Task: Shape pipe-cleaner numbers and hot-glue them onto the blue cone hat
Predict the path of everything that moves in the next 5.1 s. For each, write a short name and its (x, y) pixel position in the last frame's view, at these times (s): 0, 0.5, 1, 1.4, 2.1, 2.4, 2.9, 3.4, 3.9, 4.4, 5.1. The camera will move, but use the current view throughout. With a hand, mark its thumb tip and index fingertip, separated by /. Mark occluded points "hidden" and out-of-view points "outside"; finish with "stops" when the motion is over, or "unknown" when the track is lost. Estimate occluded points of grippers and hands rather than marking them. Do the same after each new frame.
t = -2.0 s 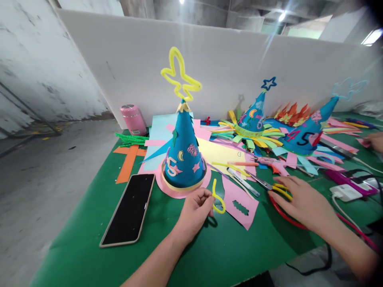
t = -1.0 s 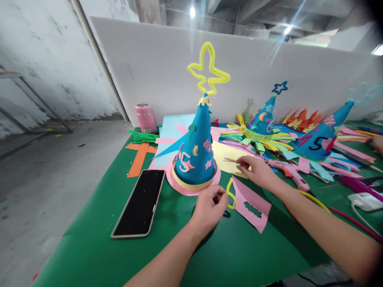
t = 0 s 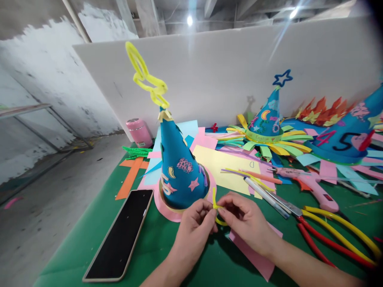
short looped yellow pipe cleaner: (217, 208) (216, 212) (220, 221) (219, 220) (219, 221) (220, 222) (218, 222) (220, 224) (215, 218) (214, 223) (220, 230)
left hand: (218, 209)/(216, 217) (217, 211)/(217, 220) (218, 216)/(220, 225) (217, 216)/(219, 227) (218, 218)/(217, 229) (217, 218)/(216, 229) (217, 218)/(215, 229) (219, 220)/(220, 231) (214, 212)/(214, 224) (215, 215)/(208, 230) (218, 219)/(214, 231)
right hand: (220, 211)/(217, 210) (220, 213)/(216, 213) (219, 219)/(223, 218) (220, 216)/(223, 221) (220, 219)/(223, 223) (221, 219)/(224, 226) (219, 220)/(222, 225) (221, 219)/(225, 229) (219, 215)/(223, 222) (218, 217)/(221, 226) (218, 210)/(221, 214)

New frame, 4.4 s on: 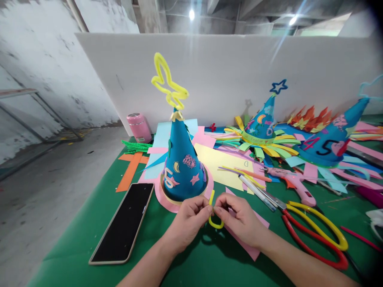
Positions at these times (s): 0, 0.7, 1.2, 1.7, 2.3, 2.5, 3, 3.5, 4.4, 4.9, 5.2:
short looped yellow pipe cleaner: (213, 212) (218, 218) (213, 204) (215, 209) (222, 207) (222, 207) (222, 202) (218, 199) (213, 203) stops
left hand: (215, 205)/(208, 218) (217, 209)/(213, 219) (211, 201)/(208, 211) (213, 200)/(210, 212) (217, 207)/(220, 220) (218, 208)/(220, 221) (215, 203)/(221, 215) (212, 202)/(213, 211) (212, 199)/(211, 209) (210, 198)/(208, 212) (211, 199)/(208, 214)
right hand: (217, 208)/(219, 215) (218, 201)/(220, 205) (209, 214)/(219, 221) (214, 205)/(215, 209) (219, 199)/(221, 207) (218, 200)/(222, 209) (219, 195)/(223, 205) (221, 193)/(222, 206) (216, 203)/(218, 204) (211, 221)/(221, 231) (211, 222)/(218, 230)

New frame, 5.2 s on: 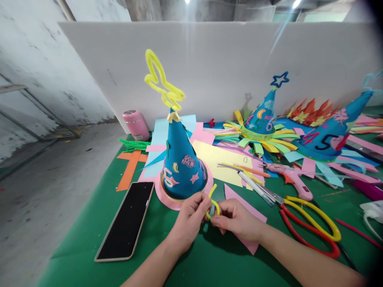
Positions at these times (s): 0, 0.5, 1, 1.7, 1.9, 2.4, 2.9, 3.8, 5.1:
short looped yellow pipe cleaner: (212, 203) (214, 204) (213, 204) (211, 208) (211, 208) (211, 208) (220, 203) (221, 200) (221, 206)
left hand: (211, 198)/(209, 212) (213, 200)/(210, 213) (211, 198)/(209, 211) (212, 200)/(209, 213) (213, 202)/(209, 215) (211, 199)/(208, 212) (221, 209)/(223, 222) (213, 202)/(217, 208) (216, 207)/(217, 215)
right hand: (211, 220)/(218, 227) (211, 222)/(220, 228) (212, 222)/(222, 225) (214, 227)/(211, 228) (214, 228)/(212, 231) (220, 209)/(218, 202) (221, 193)/(221, 198) (222, 192)/(222, 199) (220, 199)/(223, 207)

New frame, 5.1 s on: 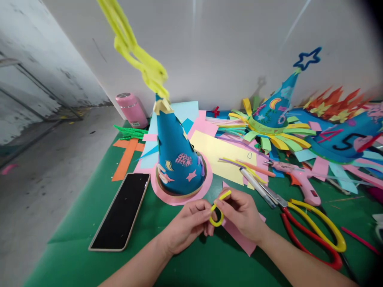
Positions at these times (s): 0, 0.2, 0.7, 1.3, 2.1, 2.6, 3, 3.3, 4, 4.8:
short looped yellow pipe cleaner: (218, 210) (218, 211) (214, 202) (213, 202) (213, 216) (215, 218) (212, 210) (216, 207) (213, 206) (207, 210)
left hand: (213, 212)/(213, 219) (215, 215)/(214, 221) (219, 217)/(217, 225) (217, 213)/(214, 221) (212, 207)/(208, 214) (212, 209)/(209, 217) (212, 207)/(210, 215) (207, 201)/(210, 210) (208, 210)/(213, 211) (209, 206)/(205, 209)
right hand: (217, 203)/(220, 211) (216, 203)/(218, 211) (215, 196)/(217, 203) (222, 185)/(218, 190) (227, 190)/(214, 193) (215, 204)/(218, 214) (211, 210)/(218, 225) (217, 205)/(221, 222) (215, 213)/(225, 228) (251, 203)/(246, 212)

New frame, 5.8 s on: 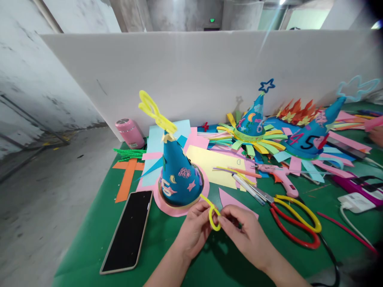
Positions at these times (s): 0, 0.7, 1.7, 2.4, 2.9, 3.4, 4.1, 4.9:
short looped yellow pipe cleaner: (213, 214) (211, 213) (212, 214) (213, 214) (207, 209) (208, 209) (208, 209) (212, 228)
pink hot glue gun: (279, 175) (279, 175) (279, 175) (279, 175) (279, 175) (278, 174) (289, 167) (258, 211)
left hand: (215, 209)/(215, 210) (214, 210)/(214, 211) (212, 210)/(214, 212) (212, 211)/(212, 214) (210, 207)/(208, 209) (210, 208)/(207, 210) (211, 208)/(208, 211) (214, 223)/(217, 228)
right hand: (221, 220)/(223, 229) (215, 215)/(222, 229) (215, 216)/(217, 228) (217, 218)/(221, 229) (269, 185)/(270, 183) (282, 183)/(285, 180) (293, 181)/(293, 178) (270, 238)/(263, 231)

